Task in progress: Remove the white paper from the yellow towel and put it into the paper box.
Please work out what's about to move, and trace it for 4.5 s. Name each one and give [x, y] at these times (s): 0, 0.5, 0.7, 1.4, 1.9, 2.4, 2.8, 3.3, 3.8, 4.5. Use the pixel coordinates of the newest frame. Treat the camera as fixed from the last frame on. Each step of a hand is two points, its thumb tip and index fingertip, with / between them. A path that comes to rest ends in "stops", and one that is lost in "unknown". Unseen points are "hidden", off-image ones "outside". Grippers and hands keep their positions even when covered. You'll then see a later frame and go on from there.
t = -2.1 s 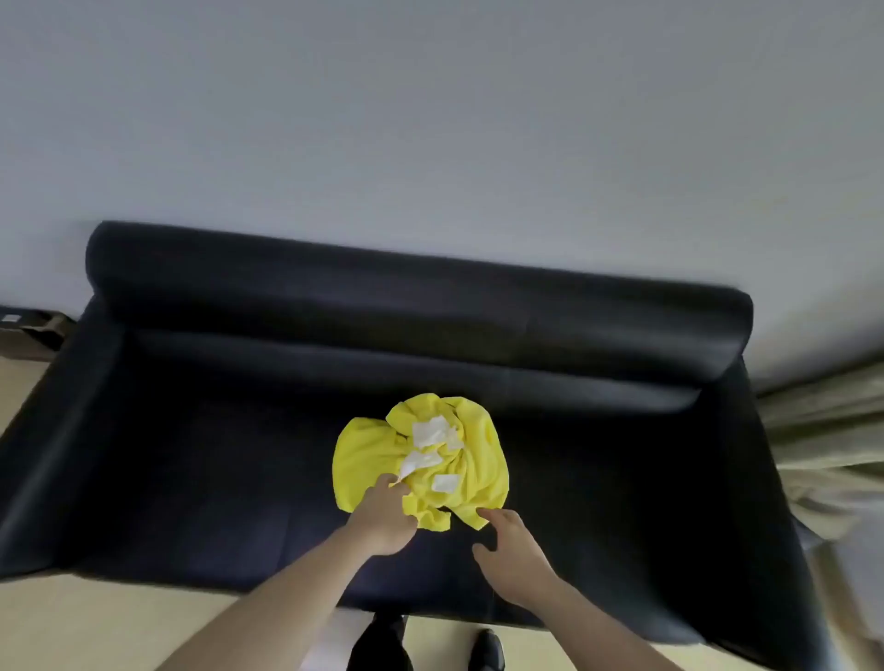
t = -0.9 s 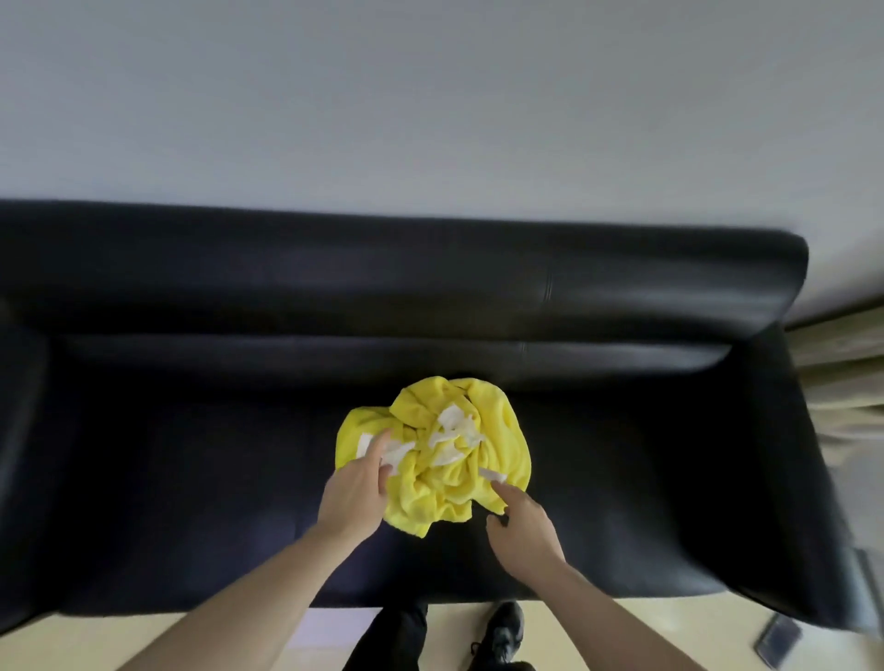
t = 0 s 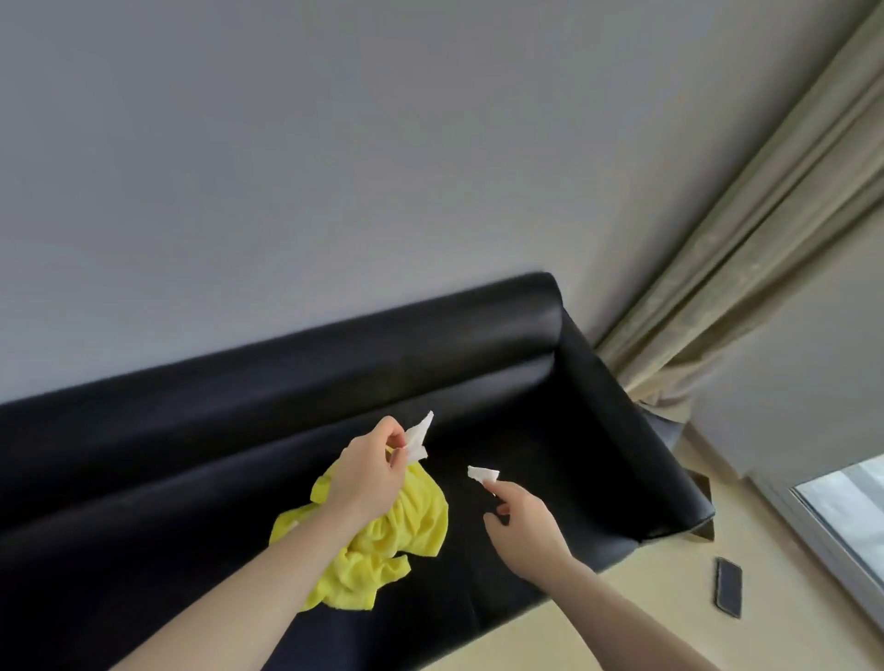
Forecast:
pointed white paper scrap: [417, 437] [676, 436] [729, 444] [777, 374] [774, 377] [706, 410] [670, 447] [648, 462] [645, 453] [645, 453]
small square white paper scrap: [482, 475] [713, 481] [768, 476] [832, 406] [810, 398] [738, 429] [687, 475] [639, 491] stops
left hand: [403, 445]/[400, 450] [672, 448]/[682, 442] [725, 463]/[735, 444] [782, 388]/[783, 373] [794, 393]/[779, 378] [721, 420]/[706, 410] [680, 461]/[674, 445] [658, 475]/[649, 468] [666, 471]/[659, 465] [727, 428]/[713, 418]
right hand: [491, 513]/[483, 479] [749, 529]/[729, 489] [816, 523]/[789, 483] outside/[862, 400] [879, 399]/[849, 392] [788, 422]/[766, 419] [720, 464]/[697, 456] [688, 482]/[676, 476] [708, 474]/[694, 473] [782, 428]/[755, 415]

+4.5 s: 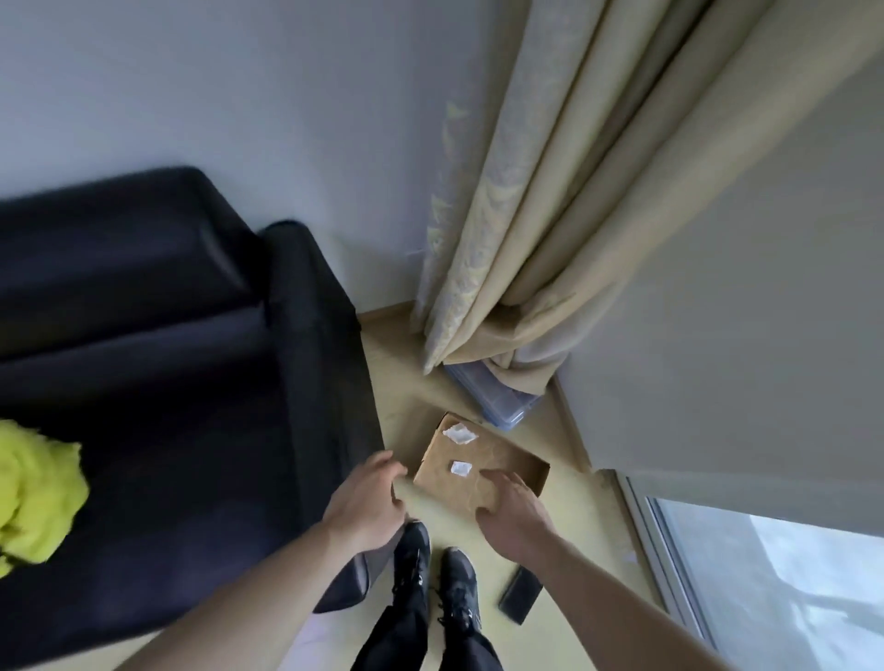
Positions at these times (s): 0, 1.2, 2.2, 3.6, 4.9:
left hand: [398, 493]/[406, 464] outside outside outside outside
right hand: [487, 510]/[480, 467] outside outside outside outside

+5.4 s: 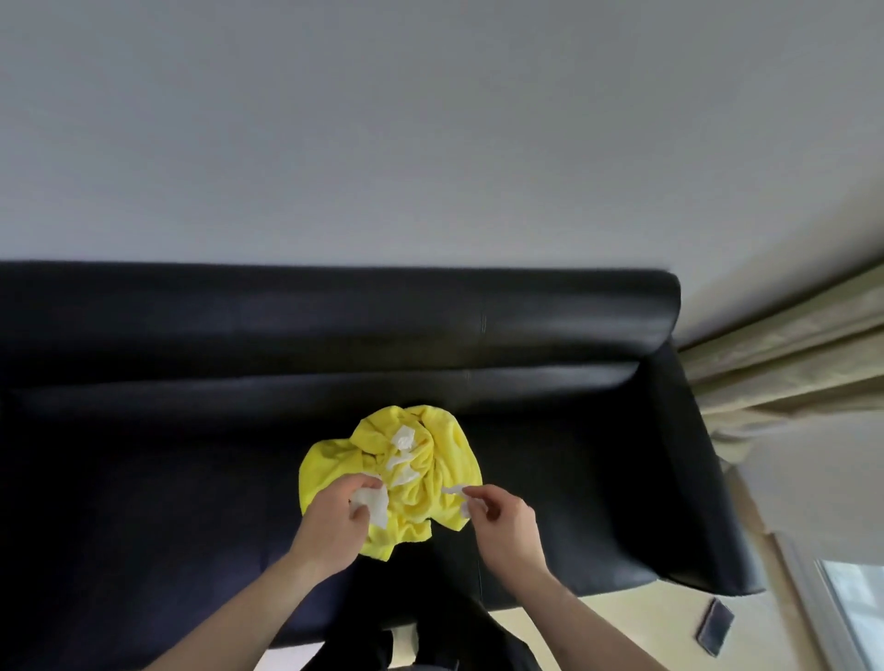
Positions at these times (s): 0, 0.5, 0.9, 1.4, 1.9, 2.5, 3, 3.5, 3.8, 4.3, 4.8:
white paper scrap: [372, 504] [382, 482] [528, 492] [803, 563] [859, 539] [820, 499] [718, 497] [681, 498] [679, 496] [683, 489] [683, 489]
twisted white paper scrap: [460, 497] [488, 497] [619, 519] outside outside outside [772, 512] [722, 507] [722, 510] [722, 510] hidden
left hand: [359, 508]/[382, 484] [384, 490]/[402, 471] [543, 486]/[553, 482] [860, 573]/[861, 579] outside [869, 512]/[851, 491] [747, 506]/[738, 489] [704, 507]/[696, 493] [703, 507]/[695, 494] [743, 511]/[735, 498] [845, 542]/[815, 511]
right hand: [478, 500]/[463, 494] [505, 497]/[495, 498] [635, 528]/[624, 518] outside outside outside [787, 525]/[768, 511] [724, 526]/[717, 511] [733, 538]/[722, 527] [782, 536]/[765, 525] outside/[861, 510]

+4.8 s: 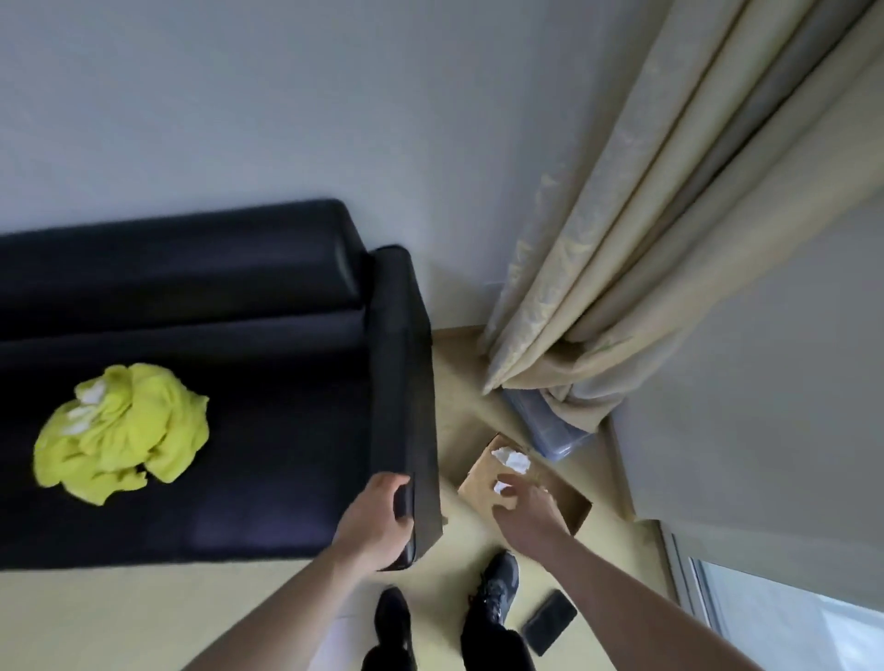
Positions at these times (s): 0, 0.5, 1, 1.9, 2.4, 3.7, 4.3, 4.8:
small crumpled white paper scrap: [77, 426] [77, 426] [77, 426] [77, 426] [77, 426] [9, 422] outside outside
long ragged white paper scrap: [90, 398] [90, 398] [90, 398] [90, 398] [90, 398] [87, 404] [74, 412] [53, 428]
left hand: [403, 514]/[407, 476] [123, 670]/[134, 604] outside outside outside outside outside outside
right hand: [501, 508]/[494, 477] [266, 602]/[271, 549] outside/[58, 637] outside outside/[4, 429] [56, 402]/[76, 380] [49, 395]/[40, 404] [24, 414]/[7, 425]

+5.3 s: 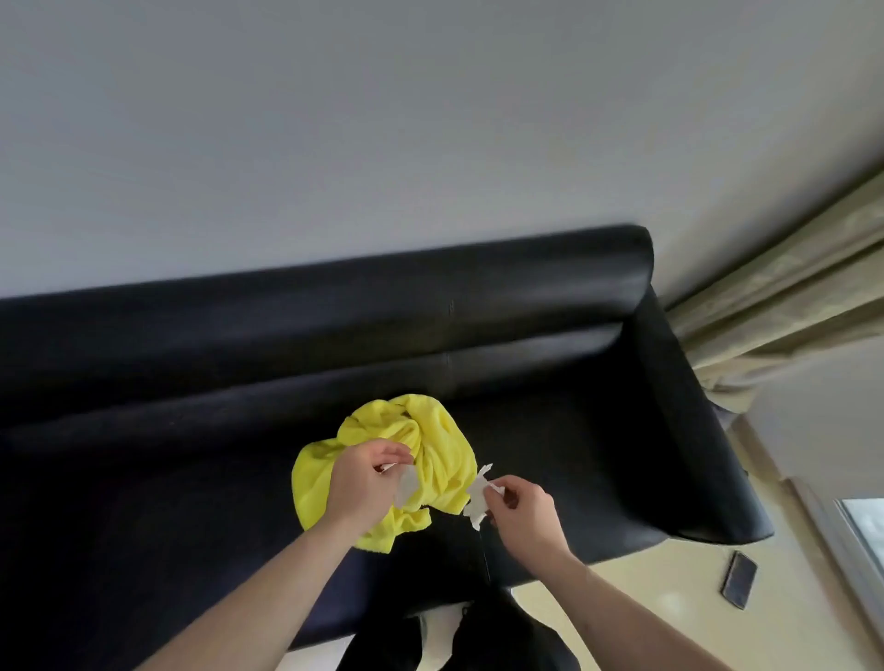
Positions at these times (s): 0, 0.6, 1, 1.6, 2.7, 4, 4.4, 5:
small crumpled white paper scrap: [405, 483] [565, 470] [737, 493] [811, 453] [763, 454] [678, 462] stops
long ragged white paper scrap: [479, 498] [658, 506] outside outside outside [743, 474] [730, 469] [729, 464]
left hand: [403, 463]/[411, 455] [595, 476]/[608, 462] [819, 507]/[831, 509] outside [846, 438]/[841, 425] [702, 450]/[699, 443] [687, 448]/[688, 444] [691, 453]/[692, 450]
right hand: [491, 490]/[482, 502] [683, 511]/[677, 526] outside outside outside [749, 471]/[753, 480] [733, 469]/[727, 461] [737, 471]/[725, 458]

